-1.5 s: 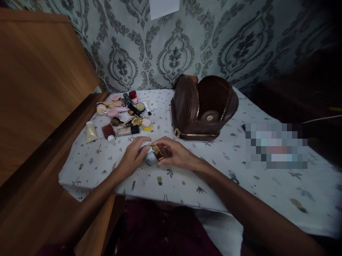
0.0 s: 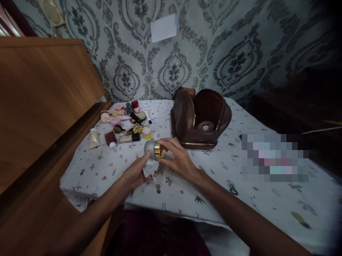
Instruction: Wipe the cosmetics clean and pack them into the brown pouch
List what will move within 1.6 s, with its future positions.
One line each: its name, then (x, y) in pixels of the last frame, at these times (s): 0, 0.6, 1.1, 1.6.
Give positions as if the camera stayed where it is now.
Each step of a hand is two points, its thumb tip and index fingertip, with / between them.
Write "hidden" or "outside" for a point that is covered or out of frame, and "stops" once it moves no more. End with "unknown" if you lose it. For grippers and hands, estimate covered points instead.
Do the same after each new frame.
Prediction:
frosted bottle with gold cap: (154, 149) (156, 148) (156, 149) (162, 140)
white wipe: (150, 168) (141, 149) (141, 147) (147, 164)
left hand: (153, 149)/(157, 160) (143, 146)/(142, 148) (143, 141)/(143, 146) (153, 153)/(154, 158)
right hand: (156, 158)/(155, 142) (161, 151)/(158, 144) (162, 154)/(159, 144) (165, 152)/(166, 133)

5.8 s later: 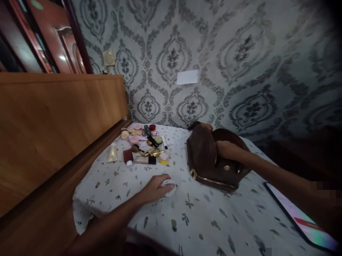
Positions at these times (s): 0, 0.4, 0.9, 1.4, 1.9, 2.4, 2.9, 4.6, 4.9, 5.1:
white wipe: (169, 187) (146, 169) (118, 133) (120, 144) (123, 156) (121, 163) hidden (111, 149) (115, 147) hidden
dark red tube with white cap: (128, 156) (128, 156) (128, 156) (128, 156) (128, 161) (132, 167) (135, 166) stops
left hand: (174, 185)/(172, 188) (149, 166)/(149, 167) (120, 133)/(123, 131) (133, 153)/(127, 152) (132, 153)/(126, 153) (132, 157)/(126, 159) (148, 156)/(148, 151) (116, 145)/(111, 145) (120, 149)/(114, 144) (125, 145)/(122, 140)
right hand: (207, 135)/(211, 137) (204, 171)/(198, 164) (154, 181)/(150, 181) (155, 183)/(151, 183) (156, 186)/(151, 184) stops

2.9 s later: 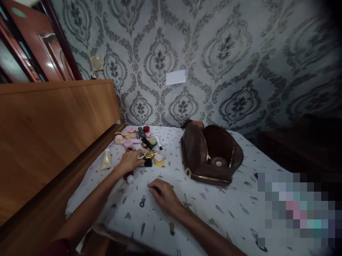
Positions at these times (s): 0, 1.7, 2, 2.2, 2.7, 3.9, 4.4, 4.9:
white wipe: hidden (105, 155) (109, 153) hidden hidden (135, 169) (164, 175) (162, 174)
foundation bottle with black cap: (144, 163) (144, 163) (144, 163) (144, 163) (144, 163) (160, 177) (165, 190) (169, 183)
thin makeup brush: hidden (107, 146) (109, 146) (109, 151) (111, 165) stops
left hand: (143, 159)/(142, 154) (109, 151)/(104, 151) (114, 154)/(108, 149) (119, 149)/(116, 145) (142, 166)/(146, 160) (140, 167)/(141, 165) (169, 171)/(171, 172) (166, 169)/(168, 166)
right hand: (153, 189)/(148, 189) (152, 188)/(147, 188) (152, 189)/(147, 189) (152, 189)/(147, 189) (153, 188)/(148, 185) (156, 180)/(156, 178) (158, 191)/(159, 188) (166, 187)/(164, 182)

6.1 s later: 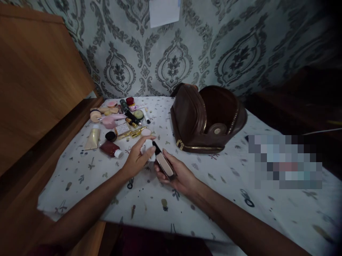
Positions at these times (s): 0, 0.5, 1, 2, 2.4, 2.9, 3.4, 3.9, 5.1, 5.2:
white wipe: (149, 149) (144, 152) (144, 149) (148, 152) (148, 153) (145, 150) (147, 153) (149, 156) (169, 180) (169, 179)
foundation bottle with black cap: (163, 161) (157, 163) (159, 163) (164, 162) (166, 165) (164, 164) (165, 165) (165, 165) (166, 154) (166, 153)
left hand: (155, 147)/(156, 140) (148, 138)/(147, 149) (152, 142)/(154, 145) (152, 141)/(158, 144) (155, 144)/(155, 149) (149, 140)/(148, 149) (151, 142)/(149, 151) (154, 144)/(155, 151) (175, 175)/(174, 171) (174, 174)/(173, 170)
right hand: (159, 146)/(157, 162) (155, 157)/(155, 160) (156, 152)/(155, 160) (159, 149)/(157, 159) (159, 151)/(161, 163) (159, 152)/(164, 168) (159, 150)/(163, 168) (160, 148)/(160, 167) (165, 143)/(160, 152) (165, 143)/(160, 153)

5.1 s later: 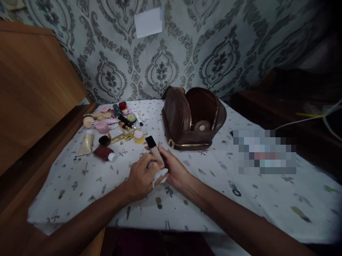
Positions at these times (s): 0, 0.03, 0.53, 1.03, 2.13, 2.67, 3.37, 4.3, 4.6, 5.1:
white wipe: (160, 176) (159, 176) (137, 151) (162, 176) (167, 170) (143, 150) (163, 164) (163, 167) (145, 153) (142, 153)
foundation bottle with black cap: (155, 151) (154, 151) (152, 162) hidden (157, 151) (155, 164) (156, 151) (155, 150) (157, 160) (157, 156)
left hand: (165, 172)/(164, 168) (164, 170)/(163, 167) (140, 145)/(137, 141) (162, 168)/(165, 168) (168, 174)/(174, 160) (145, 150)/(146, 143) (161, 167)/(166, 161) (162, 168)/(167, 163) (147, 151)/(148, 145) (145, 151)/(147, 143)
right hand: (155, 143)/(151, 151) (155, 143)/(151, 153) (149, 152)/(147, 156) unknown

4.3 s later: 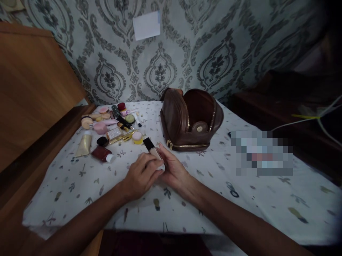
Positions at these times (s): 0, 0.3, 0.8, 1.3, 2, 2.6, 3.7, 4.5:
white wipe: (161, 168) (143, 154) (140, 154) (135, 165) (137, 168) (136, 169) (153, 184) (158, 185)
foundation bottle with black cap: (153, 151) (155, 161) (155, 157) (151, 162) (151, 163) (150, 166) (159, 153) (181, 190)
left hand: (160, 169)/(165, 164) (145, 152)/(146, 146) (143, 152)/(145, 144) (142, 145)/(143, 152) (144, 146)/(141, 156) (144, 147)/(141, 156) (163, 169)/(164, 155) (165, 201)/(171, 187)
right hand: (155, 145)/(154, 151) (150, 150)/(149, 153) (153, 146)/(151, 150) (147, 151)/(145, 158) (147, 151)/(144, 158) (147, 149)/(144, 161) (162, 142)/(160, 149) (190, 215)/(179, 190)

